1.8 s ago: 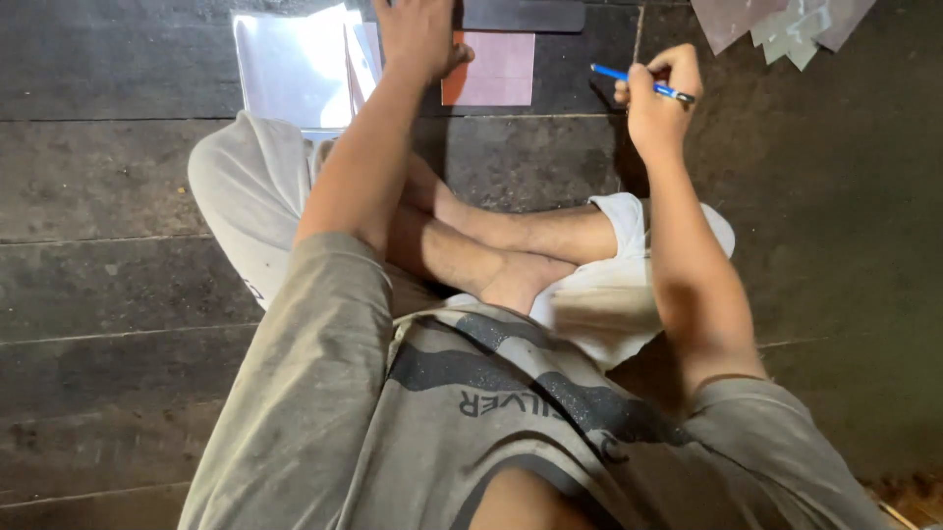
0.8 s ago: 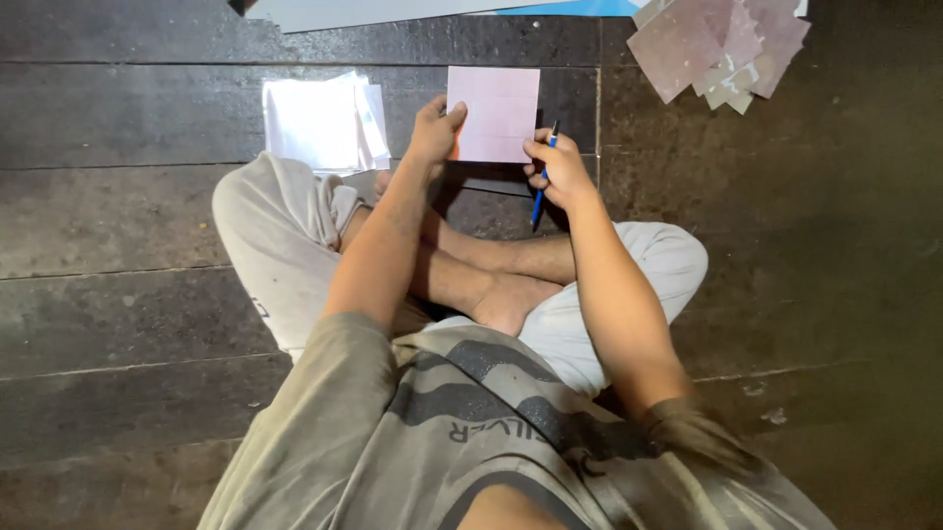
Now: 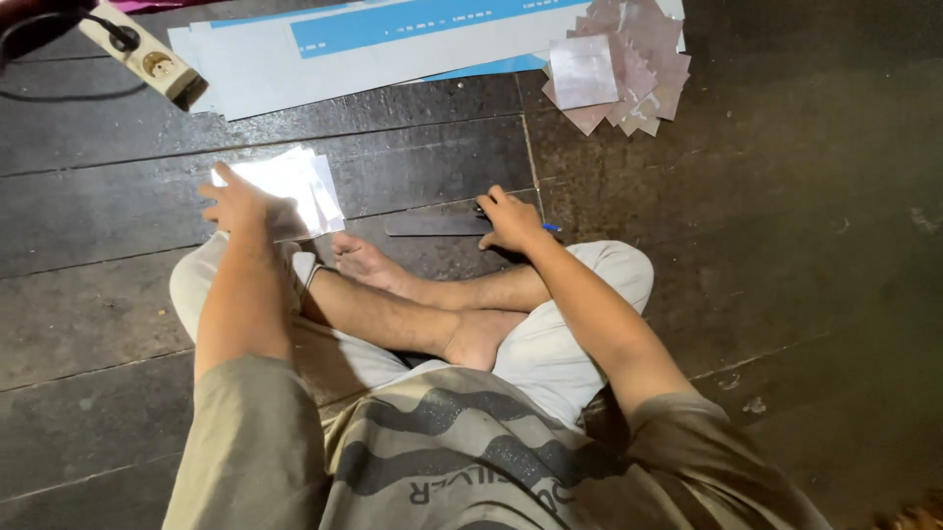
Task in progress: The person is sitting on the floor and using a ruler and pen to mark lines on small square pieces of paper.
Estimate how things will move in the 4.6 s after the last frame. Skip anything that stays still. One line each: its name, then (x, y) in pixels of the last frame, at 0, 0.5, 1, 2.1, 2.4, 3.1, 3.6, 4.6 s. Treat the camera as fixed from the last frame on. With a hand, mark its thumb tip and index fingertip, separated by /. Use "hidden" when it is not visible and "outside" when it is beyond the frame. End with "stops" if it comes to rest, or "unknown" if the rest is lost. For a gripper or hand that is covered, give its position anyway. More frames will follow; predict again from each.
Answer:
dark metal ruler: (454, 224) (470, 197) (491, 167) (477, 165) (479, 160) (475, 156) (470, 173) (379, 137)
blue pen: (522, 219) (534, 214) (529, 193) (524, 187) (527, 185) (524, 183) (550, 191) (466, 140)
glossy pink square sheet: (270, 196) (274, 157) (388, 168) (390, 158) (394, 158) (395, 157) (396, 165) (396, 165)
left hand: (279, 203)/(215, 169) (248, 159)/(227, 139) (407, 208)/(387, 157) (393, 218)/(392, 131) (415, 210)/(406, 129) (389, 163)/(367, 110) (398, 180)/(357, 140) (417, 176)/(348, 146)
right hand: (483, 245)/(481, 202) (492, 221)/(502, 198) (506, 202)/(525, 188) (502, 197)/(521, 187) (501, 193)/(520, 184) (499, 191)/(516, 180) (505, 195)/(500, 168) (426, 141)/(417, 126)

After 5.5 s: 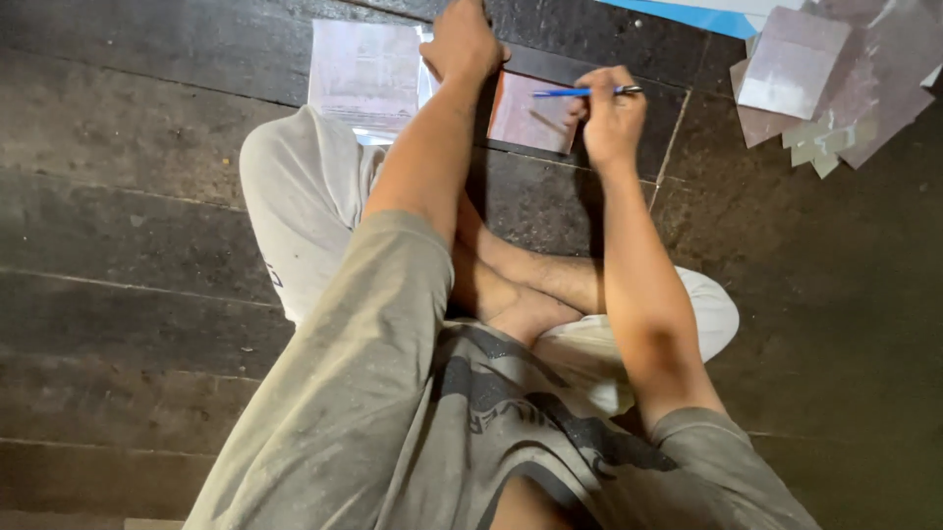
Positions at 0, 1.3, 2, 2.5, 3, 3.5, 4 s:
dark metal ruler: (538, 65) (563, 106) (642, 187) (647, 172) (647, 168) (645, 163) (608, 142)
blue pen: (586, 93) (649, 182) (683, 233) (670, 211) (662, 208) (653, 206) (644, 204)
glossy pink square sheet: (536, 103) (536, 103) (536, 103) (552, 123) (522, 126) (534, 122) (532, 135)
left hand: (497, 54)/(484, 25) (495, 109)/(498, 79) (499, 181)/(513, 136) (521, 129)/(521, 51) (483, 135)/(461, 103) (511, 145)/(484, 126) (507, 175)/(489, 142)
right hand: (602, 77)/(586, 83) (632, 170)/(626, 138) (649, 215)/(665, 206) (644, 202)/(661, 192) (639, 203)/(661, 187) (635, 201)/(656, 188) (610, 183)/(628, 154)

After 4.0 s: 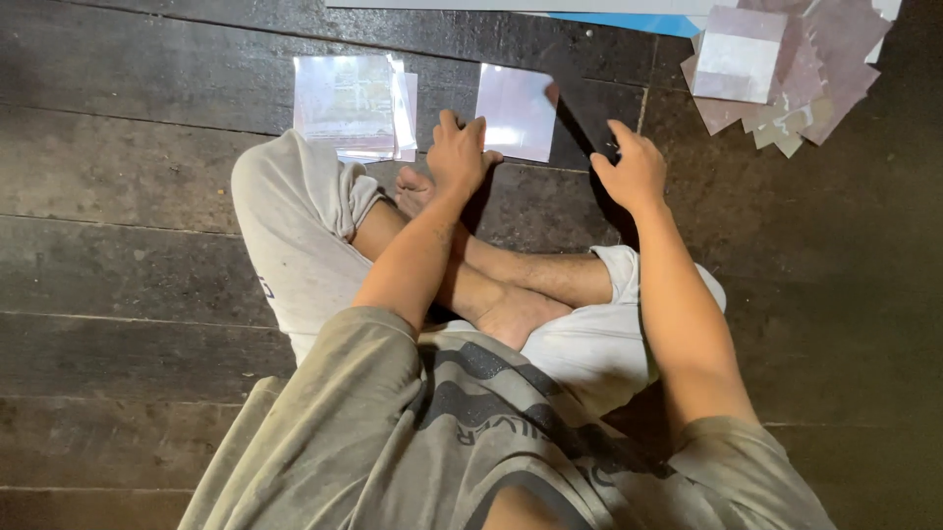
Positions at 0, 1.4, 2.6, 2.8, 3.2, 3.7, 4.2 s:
dark metal ruler: (592, 115) (528, 67) (536, 65) (537, 63) (533, 70) (560, 153) (598, 123)
blue pen: (634, 171) (591, 94) (532, 82) (565, 85) (675, 131) (624, 172) hidden
glossy pink square sheet: (516, 113) (521, 95) (521, 95) (521, 95) (521, 95) (521, 95) (505, 125)
left hand: (499, 159)/(478, 129) (492, 108)/(478, 83) (491, 54)/(473, 35) (491, 50)/(476, 32) (492, 82)/(487, 44) (532, 166)/(526, 150) (488, 161)/(496, 96)
right hand: (598, 154)/(613, 124) (547, 86)/(551, 52) (527, 79)/(538, 84) (561, 81)/(565, 85) (669, 126)/(676, 115) (581, 164)/(590, 128) (598, 152)/(616, 129)

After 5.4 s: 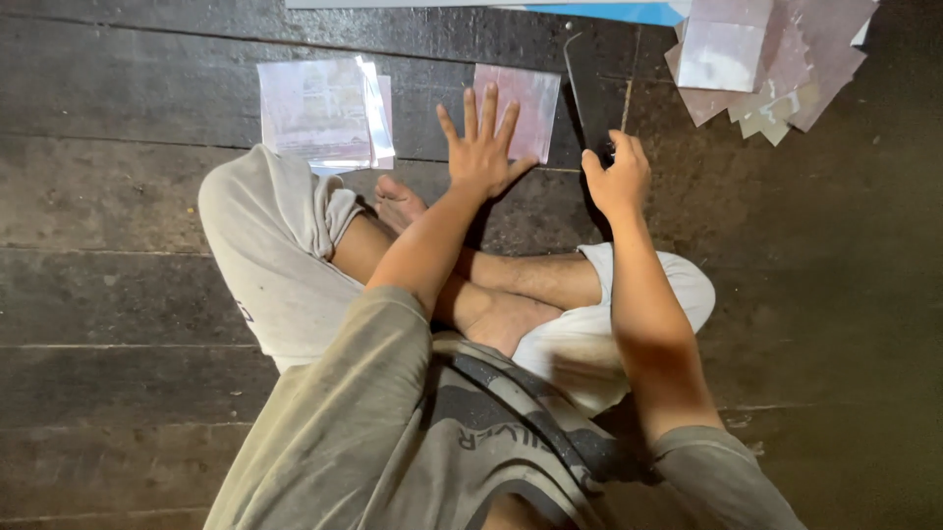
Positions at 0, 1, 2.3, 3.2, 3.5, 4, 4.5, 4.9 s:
dark metal ruler: (592, 113) (535, 88) (533, 77) (558, 143) (582, 143) (604, 142) (597, 133) (533, 113)
blue pen: (616, 162) (605, 115) (527, 95) (619, 181) (634, 191) (636, 199) (629, 187) (593, 144)
glossy pink square sheet: (513, 113) (519, 115) (519, 115) (519, 115) (519, 115) (514, 159) (500, 118) (508, 121)
left hand: (536, 158)/(511, 102) (525, 140)/(493, 77) (495, 78)/(475, 55) (523, 157)/(521, 130) (531, 121)/(523, 84) (504, 197)/(516, 145) (502, 156)/(490, 96) (503, 151)/(459, 79)
right hand: (590, 156)/(610, 135) (563, 104)/(558, 82) (521, 95)/(533, 100) (589, 176)/(584, 125) (601, 176)/(612, 148) (602, 170)/(624, 150) (591, 168)/(615, 144) (546, 137)/(556, 106)

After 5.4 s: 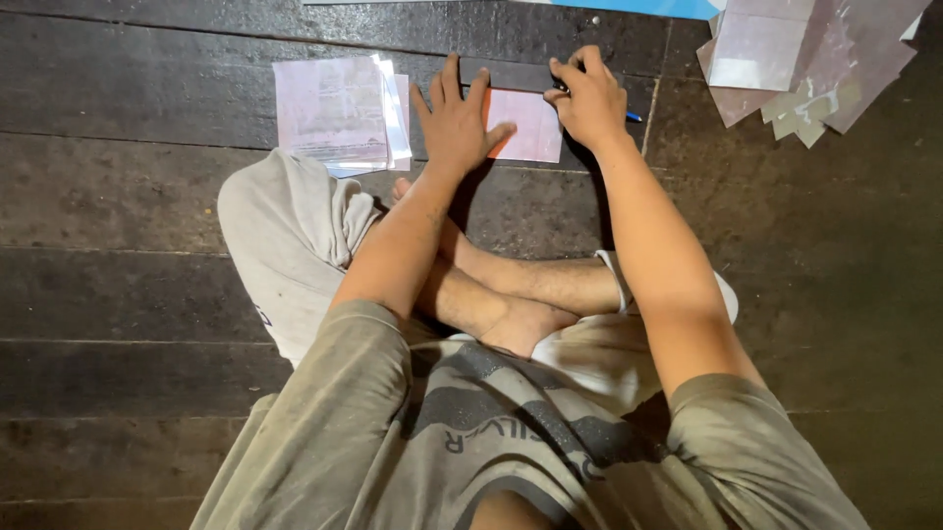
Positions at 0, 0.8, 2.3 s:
dark metal ruler: (528, 78) (541, 76) (541, 194)
blue pen: (597, 105) (534, 102) (574, 184)
left hand: (510, 125)/(482, 72) (489, 75)/(473, 58) (502, 120)/(472, 90)
right hand: (551, 93)/(553, 67) (526, 98)/(537, 102) (577, 141)/(584, 124)

